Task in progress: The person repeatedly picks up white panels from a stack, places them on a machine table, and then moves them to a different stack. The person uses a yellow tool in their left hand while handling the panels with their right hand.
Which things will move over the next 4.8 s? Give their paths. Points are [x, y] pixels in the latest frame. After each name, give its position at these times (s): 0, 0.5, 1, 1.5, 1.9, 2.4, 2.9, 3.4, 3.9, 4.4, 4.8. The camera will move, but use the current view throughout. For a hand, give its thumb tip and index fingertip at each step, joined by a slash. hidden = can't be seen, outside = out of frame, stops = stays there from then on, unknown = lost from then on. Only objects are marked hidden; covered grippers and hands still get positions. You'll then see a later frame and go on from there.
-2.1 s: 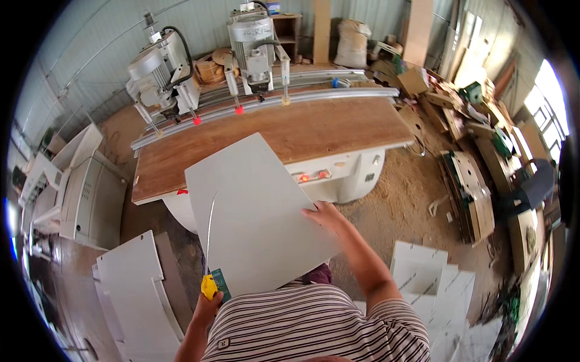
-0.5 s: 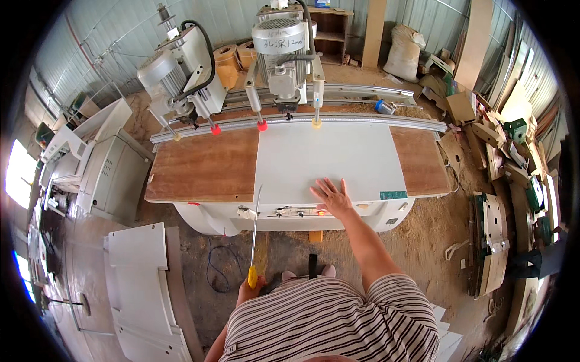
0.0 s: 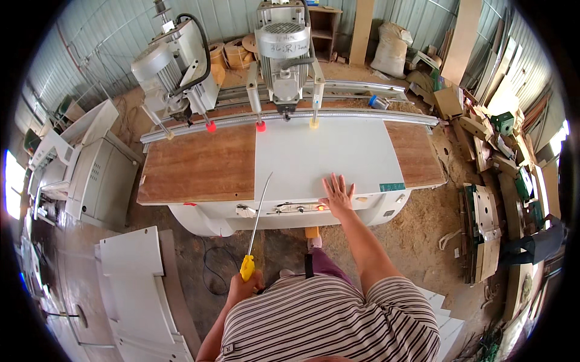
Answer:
yellow air blow gun with long metal nozzle: [247, 266] [250, 263] [249, 265] [264, 255] [260, 256] [245, 271] [233, 279] [231, 278] [236, 280] [222, 282] [244, 268]
white panel with green label: [324, 158] [327, 158] [327, 158] [328, 157] [322, 158] [260, 160] [248, 162] [248, 162] [250, 162] [252, 162] [246, 167]
left hand: [258, 273]/[260, 278] [261, 268]/[260, 279] [256, 268]/[256, 276] [276, 259]/[278, 262] [273, 260]/[272, 264] [256, 276]/[256, 278] [242, 283]/[242, 286] [238, 282]/[239, 288] [242, 283]/[245, 289] [242, 286]/[243, 288] [260, 274]/[259, 274]
right hand: [321, 200]/[326, 179] [322, 200]/[325, 180] [377, 198]/[390, 176] [377, 200]/[387, 172] [371, 200]/[381, 176] [301, 204]/[314, 179] [287, 204]/[301, 179] [288, 204]/[301, 178] [300, 204]/[310, 184] [319, 205]/[322, 205] [316, 196]/[315, 204]

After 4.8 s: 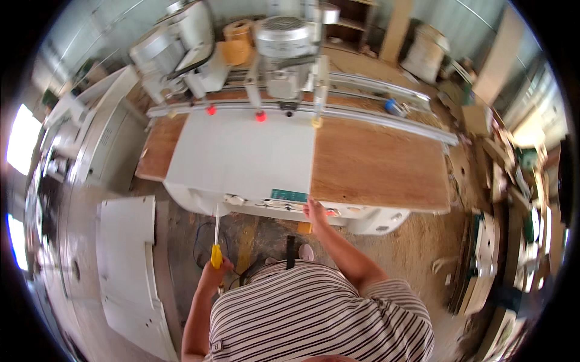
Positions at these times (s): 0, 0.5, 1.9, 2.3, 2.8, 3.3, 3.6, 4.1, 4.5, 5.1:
yellow air blow gun with long metal nozzle: [217, 255] [250, 223] [164, 319] [150, 318] [157, 314] [206, 352] [245, 357] [271, 352] outside outside
white panel with green label: [243, 154] [243, 154] [143, 274] [134, 281] [122, 284] [122, 284] [122, 284] [122, 284] [122, 284] hidden
left hand: [230, 265]/[230, 264] [259, 223]/[261, 225] [164, 314]/[169, 313] [151, 316]/[153, 317] [157, 312]/[161, 316] [200, 346]/[208, 343] [236, 356]/[238, 353] [263, 354]/[263, 350] outside outside
right hand: [309, 197]/[307, 204] [306, 196]/[306, 203] [157, 236]/[169, 235] [141, 249]/[147, 247] [152, 255]/[154, 252] [161, 260]/[161, 258] [171, 303]/[172, 301] [206, 354]/[207, 350] outside outside

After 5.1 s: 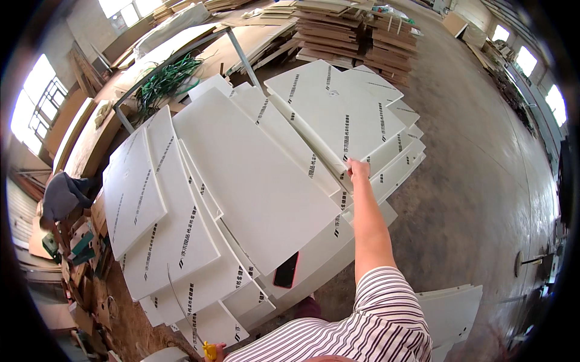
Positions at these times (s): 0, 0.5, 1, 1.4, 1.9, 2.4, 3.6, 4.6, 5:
yellow air blow gun with long metal nozzle: [209, 350] [211, 341] [218, 349] [212, 352] [209, 330] [196, 353] outside outside outside
white panel with printed film on one side: [333, 110] [323, 133] [301, 210] [304, 206] [262, 182] [212, 204] [212, 321] outside outside
left hand: [216, 338]/[219, 339] [218, 336]/[221, 335] [226, 346]/[229, 346] [222, 350]/[225, 352] [220, 328]/[223, 324] [200, 346]/[202, 343] outside outside outside
right hand: [349, 158]/[351, 162] [297, 186]/[296, 189] [317, 250]/[325, 243] [356, 260]/[356, 244] [237, 226]/[260, 210] [278, 261]/[285, 259] [289, 307]/[278, 304] outside outside

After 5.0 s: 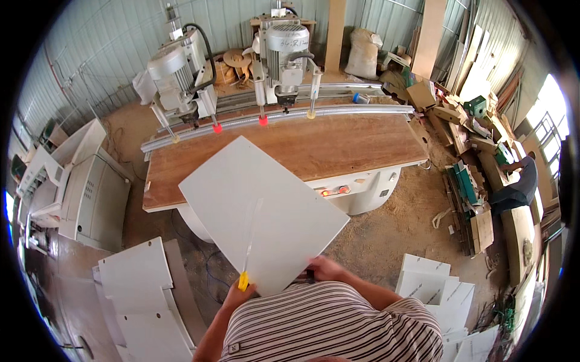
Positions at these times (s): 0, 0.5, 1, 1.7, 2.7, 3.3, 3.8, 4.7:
yellow air blow gun with long metal nozzle: [244, 281] [261, 272] [271, 255] [242, 272] [245, 260] [253, 263] [250, 267] [259, 260]
white panel with printed film on one side: [259, 213] [289, 169] [270, 161] [256, 159] [258, 160] [258, 161] [258, 160] [307, 174]
left hand: [254, 286]/[252, 282] [267, 275]/[265, 271] [269, 254]/[275, 256] [247, 271]/[246, 265] [255, 263]/[253, 264] [264, 263]/[262, 262] [258, 267]/[255, 267] [269, 262]/[265, 258]
right hand: [313, 253]/[304, 251] [353, 194]/[346, 200] [332, 179]/[330, 185] [293, 181]/[285, 188] [293, 180]/[285, 191] [278, 188]/[276, 197] [266, 190]/[263, 196] [354, 187]/[350, 192]

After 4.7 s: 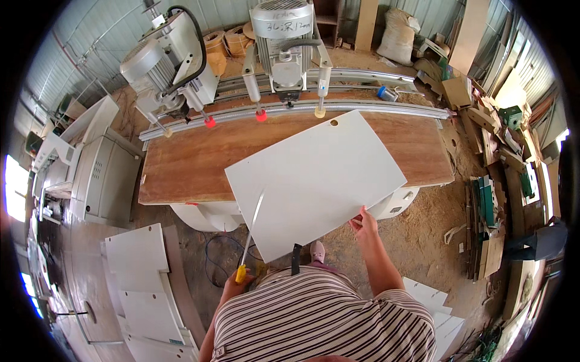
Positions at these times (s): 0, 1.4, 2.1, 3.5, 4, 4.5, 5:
yellow air blow gun with long metal nozzle: [241, 273] [239, 277] [227, 280] [232, 273] [230, 263] [250, 237] [273, 217]
white panel with printed film on one side: [313, 181] [339, 154] [338, 153] [342, 156] [339, 156] [337, 163] [316, 182]
left hand: [250, 278]/[248, 271] [245, 280]/[245, 273] [235, 285]/[233, 279] [243, 276]/[244, 278] [242, 265]/[242, 264] [266, 238]/[265, 239] [287, 212]/[285, 216]
right hand: [363, 206]/[358, 209] [337, 187]/[329, 190] [343, 181]/[334, 186] [374, 186]/[369, 191] [407, 180]/[414, 186] [412, 192]/[407, 192] [389, 200]/[385, 201]

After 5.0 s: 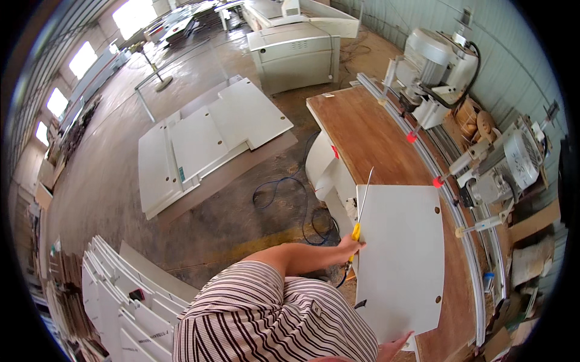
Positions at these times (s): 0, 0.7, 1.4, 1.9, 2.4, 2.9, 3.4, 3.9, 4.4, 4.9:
yellow air blow gun with long metal nozzle: [356, 233] [228, 218] [182, 182] [180, 188] [196, 163] [255, 209] [248, 258] [204, 296] [186, 321] [184, 332]
white panel with printed film on one side: [401, 258] [280, 188] [197, 142] [190, 136] [190, 136] hidden hidden hidden hidden hidden
left hand: [366, 243]/[360, 244] [239, 217]/[239, 217] [187, 180]/[187, 181] [186, 189]/[186, 191] [201, 167]/[199, 173] [255, 215]/[254, 214] [238, 257]/[242, 252] [196, 291]/[203, 289] [179, 315]/[185, 312] [179, 322]/[182, 323]
right hand: [400, 328]/[396, 325] [345, 207]/[347, 217] [214, 154]/[215, 157] [219, 161]/[221, 165] [279, 210]/[278, 213] [292, 282]/[291, 281] [231, 283]/[232, 280] [193, 320]/[196, 317] [109, 298]/[107, 294] [113, 283]/[117, 285]

